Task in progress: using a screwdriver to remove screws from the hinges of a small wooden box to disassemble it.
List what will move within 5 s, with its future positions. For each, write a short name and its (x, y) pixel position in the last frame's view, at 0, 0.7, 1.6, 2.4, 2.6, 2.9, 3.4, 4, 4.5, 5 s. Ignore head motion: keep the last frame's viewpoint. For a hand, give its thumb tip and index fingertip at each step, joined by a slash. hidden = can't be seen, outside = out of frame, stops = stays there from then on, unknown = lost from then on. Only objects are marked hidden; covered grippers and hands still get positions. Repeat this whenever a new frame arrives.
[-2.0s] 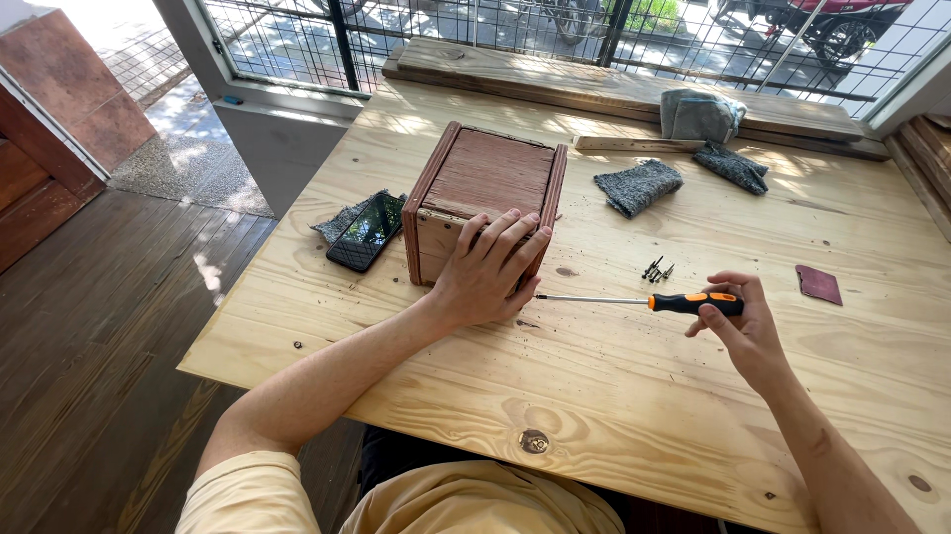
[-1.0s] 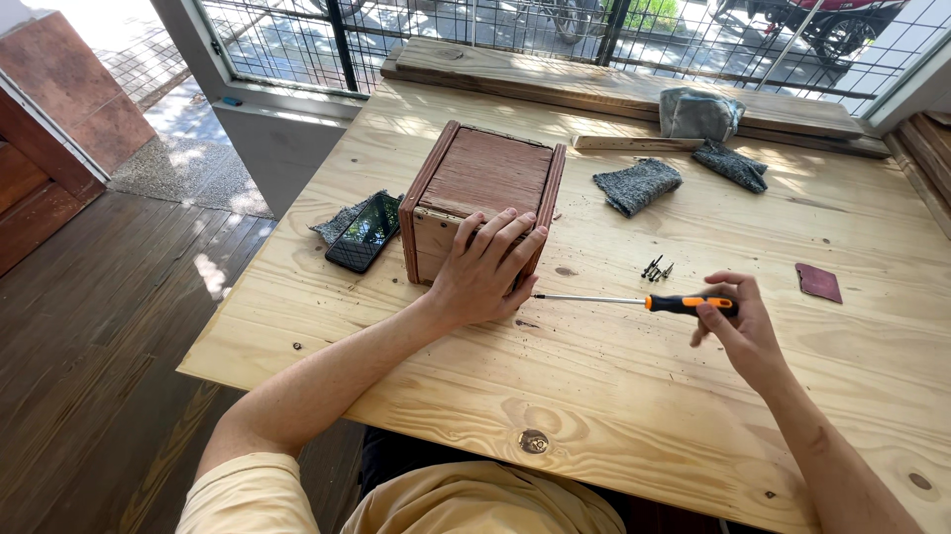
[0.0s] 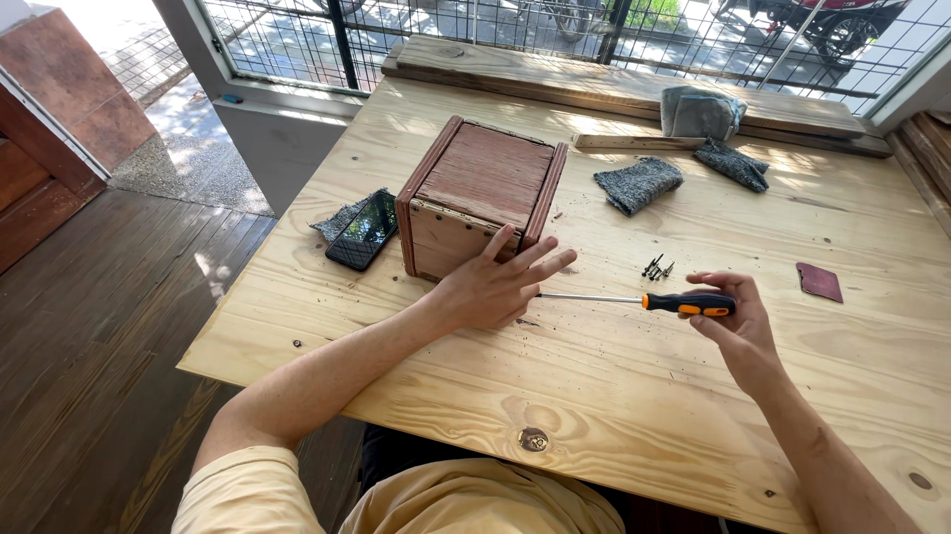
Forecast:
black and orange screwdriver: (648, 301) (657, 306) (650, 326) (641, 314) (639, 310) (639, 304) (633, 314) (624, 319) stops
left hand: (529, 298)/(536, 281) (527, 293)/(522, 295) (643, 256)/(665, 246) (587, 242)/(603, 235) (559, 235)/(552, 214) (520, 274)/(523, 226) (516, 275)/(522, 228) (523, 273)/(527, 229) stops
right hand: (696, 314)/(708, 285) (703, 300)/(708, 293) (688, 311)/(687, 309) (684, 319)/(685, 304) (685, 317)/(687, 304) (684, 316)/(687, 304) (676, 318)/(679, 309) (666, 309)/(661, 314) (664, 323)/(663, 313) (671, 323)/(677, 295)

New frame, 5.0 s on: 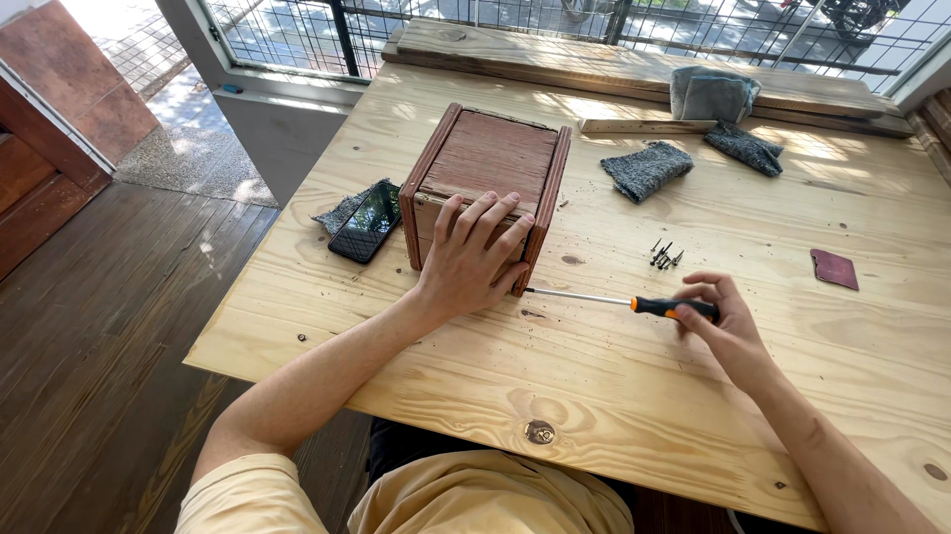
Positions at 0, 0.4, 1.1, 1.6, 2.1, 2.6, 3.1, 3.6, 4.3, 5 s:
left hand: (530, 261)/(534, 216) (529, 261)/(533, 215) (536, 262)/(540, 216) (535, 262)/(540, 216) (536, 262)/(540, 217) (536, 261)/(538, 217) (538, 260)/(538, 216) (536, 262)/(533, 222) (533, 262)/(532, 223) (540, 290)/(535, 294)
right hand: (681, 311)/(688, 282) (679, 315)/(686, 282) (706, 300)/(686, 296) (705, 298)/(684, 295) (699, 302)/(681, 298) (696, 308)/(682, 294) (691, 304)/(685, 293) (688, 304)/(682, 297) (685, 317)/(688, 288) (688, 316)/(686, 309)

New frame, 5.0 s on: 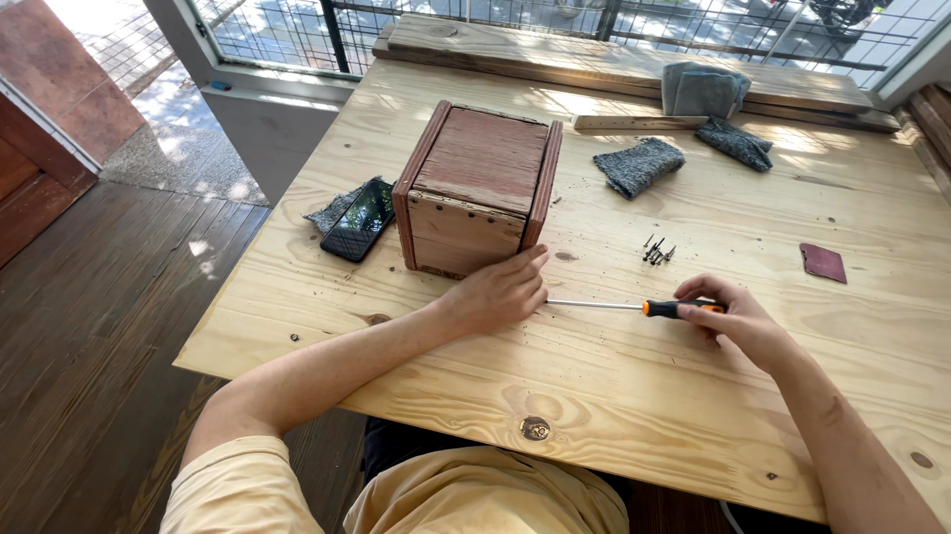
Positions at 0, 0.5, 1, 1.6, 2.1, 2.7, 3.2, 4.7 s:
black and orange screwdriver: (645, 307) (643, 312) (640, 306) (656, 282) (648, 286) (641, 293) stops
left hand: (534, 287)/(529, 291) (636, 247)/(643, 242) (647, 243)/(659, 230) (568, 216)/(567, 192) (527, 263)/(518, 208) (521, 258)/(514, 216) (515, 261)/(513, 222) (513, 262)/(512, 223)
right hand: (681, 311)/(678, 305) (676, 329)/(672, 316) (675, 319)/(674, 301) (699, 294)/(702, 276) (692, 296)/(694, 281) (685, 294)/(677, 295) (686, 293)/(670, 305) (691, 298)/(682, 294)

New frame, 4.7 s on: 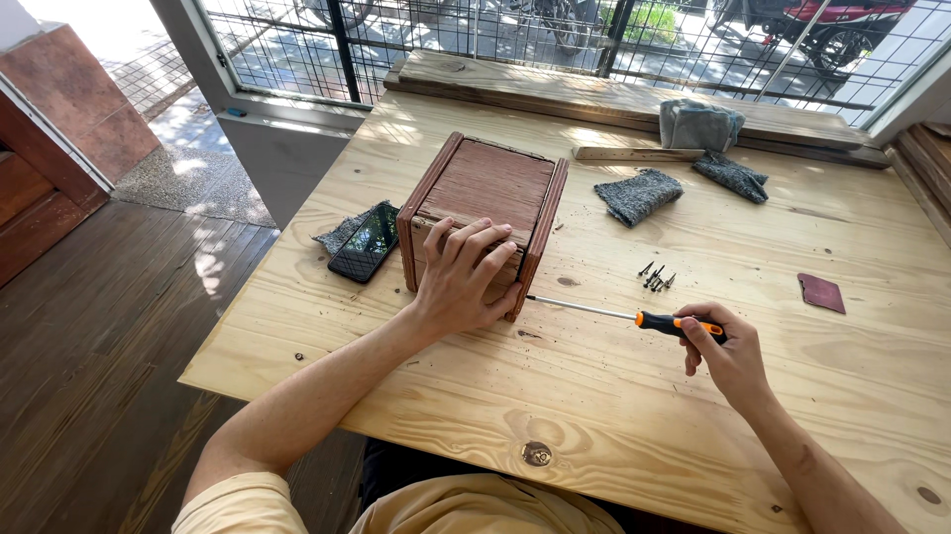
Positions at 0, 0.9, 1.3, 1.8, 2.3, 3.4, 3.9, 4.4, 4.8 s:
right hand: (691, 321)/(682, 317) (681, 328)/(681, 312) (692, 315)/(676, 313) (696, 318)/(691, 302) (690, 324)/(699, 297) (695, 324)/(698, 298) (691, 322)/(694, 297) (697, 322)/(700, 296) (703, 319)/(705, 294)

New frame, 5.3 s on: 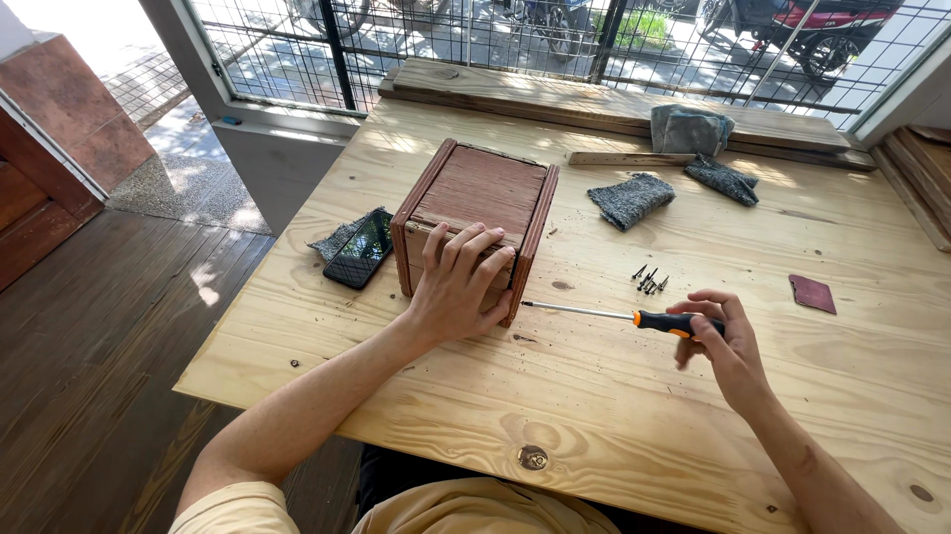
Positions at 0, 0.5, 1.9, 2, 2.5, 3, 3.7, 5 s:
left hand: (507, 291)/(514, 248) (506, 291)/(514, 248) (628, 286)/(637, 290) (648, 271)/(659, 274) (660, 247)/(670, 255) (635, 249)/(659, 247) (522, 294)/(525, 243) (519, 292)/(508, 260)
right hand: (699, 321)/(694, 299) (683, 335)/(702, 296) (669, 342)/(663, 329) (669, 341)/(663, 329) (668, 337)/(662, 324) (674, 333)/(671, 314) (690, 326)/(690, 306) (689, 321)/(666, 326)

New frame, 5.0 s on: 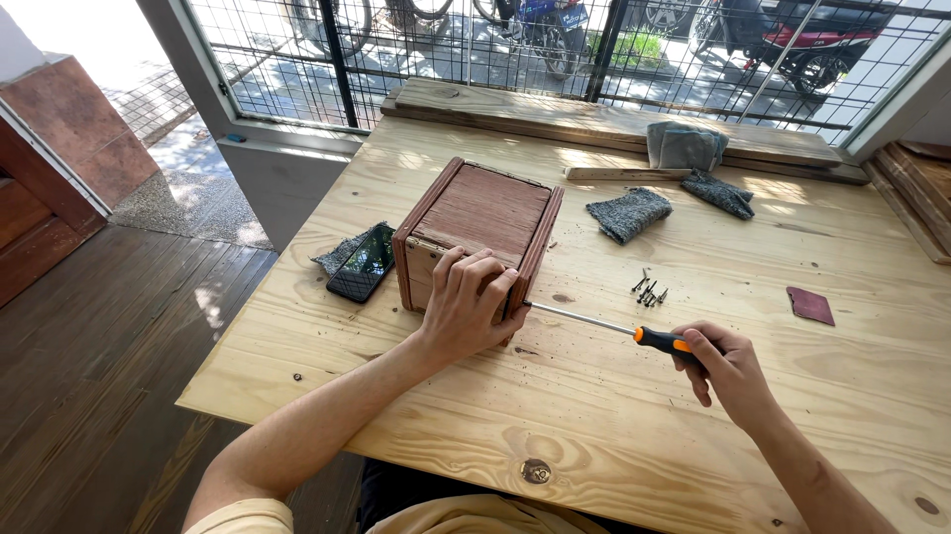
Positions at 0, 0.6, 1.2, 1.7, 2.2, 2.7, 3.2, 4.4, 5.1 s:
black and orange screwdriver: (639, 335) (637, 335) (639, 327) (637, 329) (639, 323) (644, 320) (641, 322) (645, 324) (662, 313)
left hand: (526, 303)/(516, 271) (524, 305)/(516, 271) (522, 304)/(528, 270) (522, 305)/(528, 270) (522, 304)/(528, 271) (522, 305)/(527, 270) (520, 304)/(527, 270) (521, 303)/(535, 289) (522, 300)/(533, 296)
right hand: (694, 332)/(671, 337) (681, 346)/(676, 330) (705, 331)/(693, 317) (705, 329)/(700, 313) (693, 339)/(697, 309) (694, 343)/(701, 312) (700, 335)/(702, 312) (690, 343)/(707, 305) (708, 334)/(709, 317)

